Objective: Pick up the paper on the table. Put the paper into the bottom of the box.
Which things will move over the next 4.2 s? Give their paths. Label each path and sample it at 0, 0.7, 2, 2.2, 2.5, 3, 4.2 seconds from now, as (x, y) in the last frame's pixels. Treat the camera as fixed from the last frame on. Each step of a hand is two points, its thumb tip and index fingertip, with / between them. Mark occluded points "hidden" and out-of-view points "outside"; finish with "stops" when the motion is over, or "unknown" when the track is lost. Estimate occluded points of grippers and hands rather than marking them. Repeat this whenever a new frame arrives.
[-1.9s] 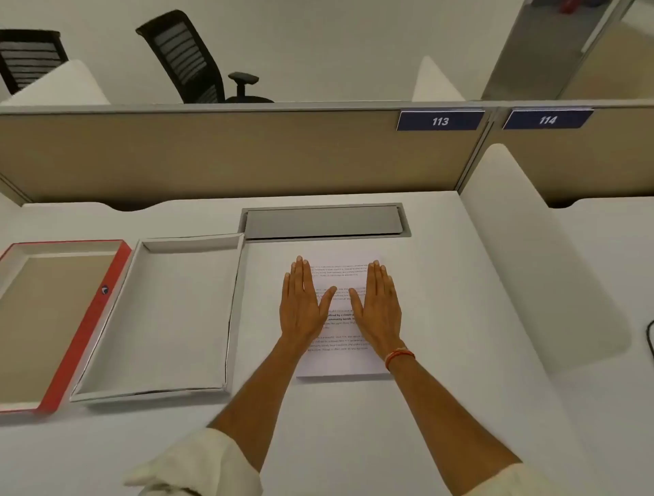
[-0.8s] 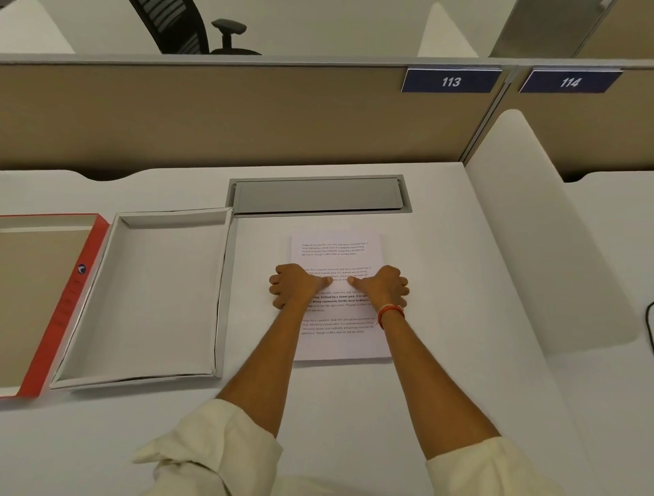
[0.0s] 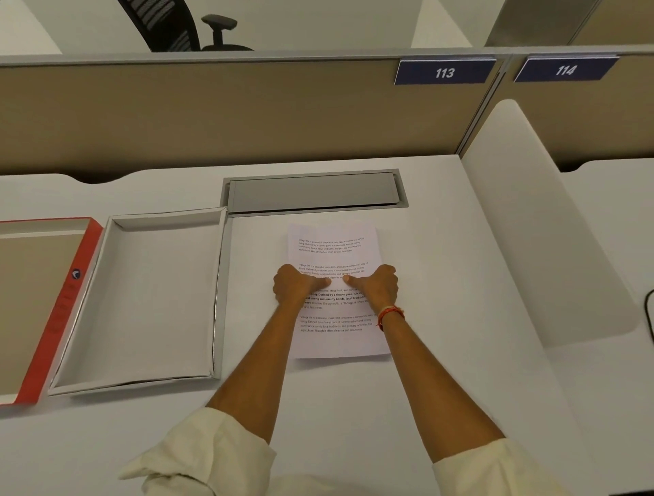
stack of printed paper: (336, 287) (339, 245) (345, 264) (344, 259) (344, 244) (337, 261) (138, 292)
left hand: (329, 279)/(298, 276) (323, 237)/(296, 228) (326, 260)/(291, 238) (324, 255)/(297, 238) (325, 236)/(298, 226) (317, 249)/(292, 243) (130, 281)/(113, 275)
right hand: (342, 277)/(376, 274) (354, 236)/(387, 226) (359, 258)/(401, 237) (361, 255)/(397, 240) (359, 235)/(394, 228) (348, 250)/(380, 240) (158, 278)/(192, 265)

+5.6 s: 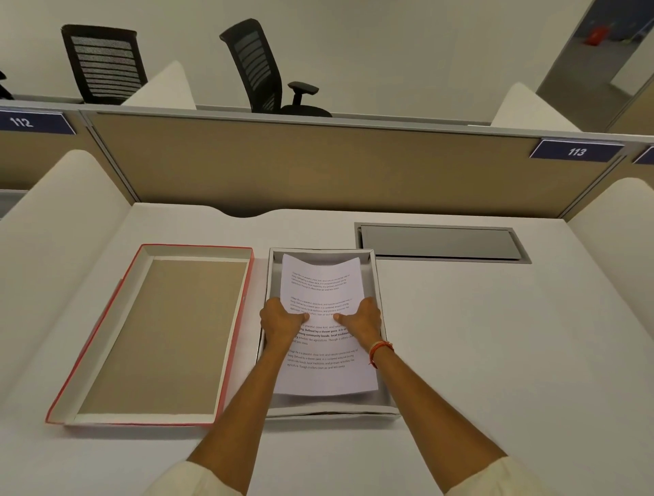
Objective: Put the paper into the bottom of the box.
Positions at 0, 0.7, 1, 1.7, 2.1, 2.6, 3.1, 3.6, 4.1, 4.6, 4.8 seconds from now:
left hand: (309, 313)/(294, 308) (310, 317)/(291, 307) (312, 317)/(292, 307) (309, 317)/(286, 310) (312, 322)/(287, 310) (314, 335)/(289, 309) (341, 364)/(331, 357) (338, 355)/(327, 355) (338, 355)/(331, 353) (337, 355)/(328, 353) (335, 358)/(326, 355)
right hand: (335, 315)/(357, 306) (339, 316)/(360, 308) (337, 317)/(359, 309) (345, 322)/(364, 312) (343, 324)/(362, 312) (343, 313)/(362, 298) (334, 272)/(334, 255) (329, 261)/(325, 268) (330, 260)/(320, 264) stops

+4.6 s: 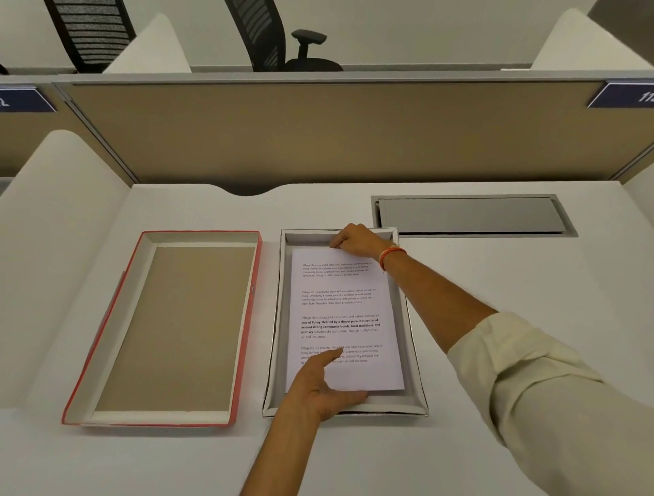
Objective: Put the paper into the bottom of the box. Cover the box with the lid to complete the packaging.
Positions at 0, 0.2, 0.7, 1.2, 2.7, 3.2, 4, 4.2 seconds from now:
red-edged box lid: (177, 321) (177, 321) (177, 321) (177, 321) (168, 325) (191, 291) (344, 318) (345, 316)
left hand: (356, 356)/(346, 351) (353, 359)/(343, 353) (323, 355)/(332, 363) (134, 328)/(118, 314) (110, 318)/(98, 310) (137, 291)/(166, 292) (281, 303)/(268, 281) (283, 303)/(267, 279)
right hand: (345, 244)/(335, 248) (346, 244)/(334, 248) (326, 239)/(320, 230) (232, 325)/(250, 295) (111, 275)/(123, 268) (208, 258)/(210, 242) (418, 291)/(409, 289) (414, 294)/(408, 291)

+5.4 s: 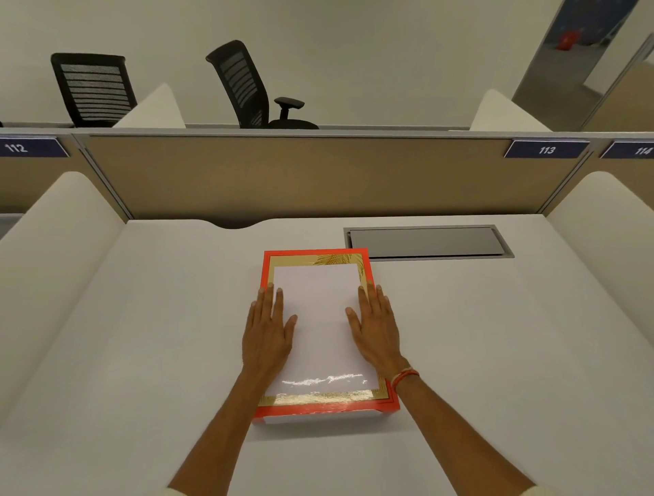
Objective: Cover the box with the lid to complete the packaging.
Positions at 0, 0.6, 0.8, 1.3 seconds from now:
right hand: (349, 310)/(364, 286) (338, 319)/(357, 292) stops

